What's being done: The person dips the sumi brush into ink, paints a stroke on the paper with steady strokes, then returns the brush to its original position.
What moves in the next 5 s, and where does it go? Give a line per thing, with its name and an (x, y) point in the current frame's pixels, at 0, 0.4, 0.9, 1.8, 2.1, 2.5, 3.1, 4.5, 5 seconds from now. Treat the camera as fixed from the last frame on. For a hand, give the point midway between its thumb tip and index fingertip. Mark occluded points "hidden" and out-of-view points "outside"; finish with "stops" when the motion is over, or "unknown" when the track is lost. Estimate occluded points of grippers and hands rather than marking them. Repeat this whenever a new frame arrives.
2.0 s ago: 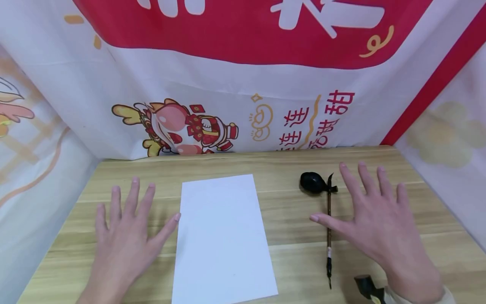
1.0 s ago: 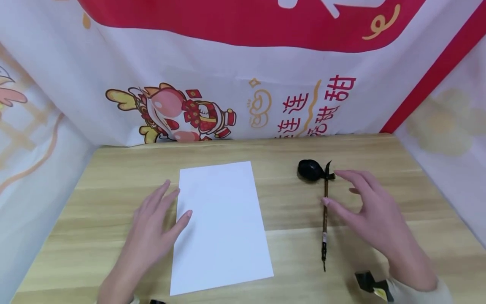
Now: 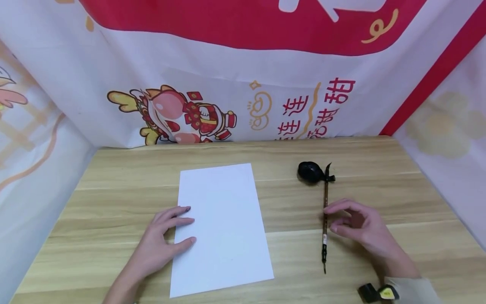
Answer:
brown-handled sumi brush: (326, 215) (324, 214) (323, 213) (323, 212) (322, 212) (323, 211) (325, 209) (355, 181) (352, 171)
right hand: (326, 222) (323, 226) (319, 229) (315, 232) (312, 228) (311, 227) (311, 225) (352, 188) (353, 169)

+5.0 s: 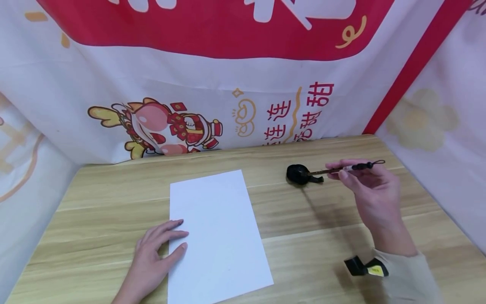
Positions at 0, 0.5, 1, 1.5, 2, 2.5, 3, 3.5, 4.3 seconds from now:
brown-handled sumi brush: (334, 170) (336, 164) (330, 157) (325, 154) (326, 153) (327, 154) (328, 152) (327, 153) (333, 151)
right hand: (336, 168) (341, 162) (334, 152) (330, 144) (326, 146) (323, 147) (326, 146) (324, 147) (335, 143)

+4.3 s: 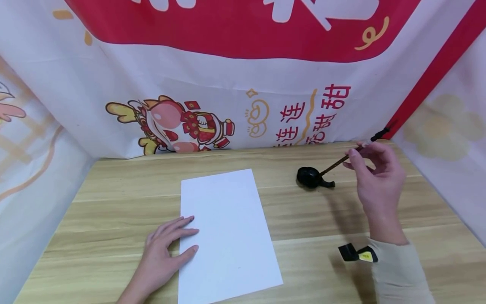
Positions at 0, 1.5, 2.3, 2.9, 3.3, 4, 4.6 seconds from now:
brown-handled sumi brush: (349, 155) (354, 155) (354, 155) (363, 153) (354, 153) stops
right hand: (351, 147) (358, 147) (357, 146) (368, 143) (355, 147) (362, 145) (357, 146)

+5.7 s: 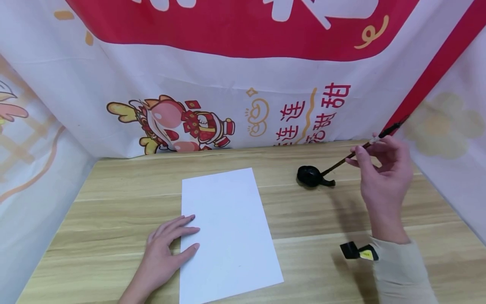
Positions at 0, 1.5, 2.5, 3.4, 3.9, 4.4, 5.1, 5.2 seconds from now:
brown-handled sumi brush: (356, 152) (359, 156) (359, 156) (363, 156) (345, 154) (290, 154) (245, 157) (242, 159)
right hand: (361, 143) (364, 147) (365, 146) (374, 145) (347, 148) (294, 145) (248, 148) (245, 151)

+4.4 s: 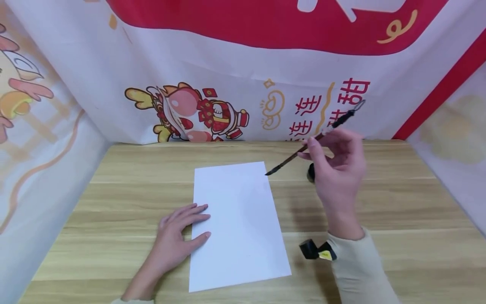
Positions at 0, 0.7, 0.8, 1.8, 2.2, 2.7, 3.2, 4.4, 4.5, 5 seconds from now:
brown-handled sumi brush: (308, 144) (262, 146) (259, 148) (248, 158) (248, 158) (251, 155) stops
right hand: (313, 136) (266, 137) (262, 140) (251, 149) (250, 149) (254, 147) stops

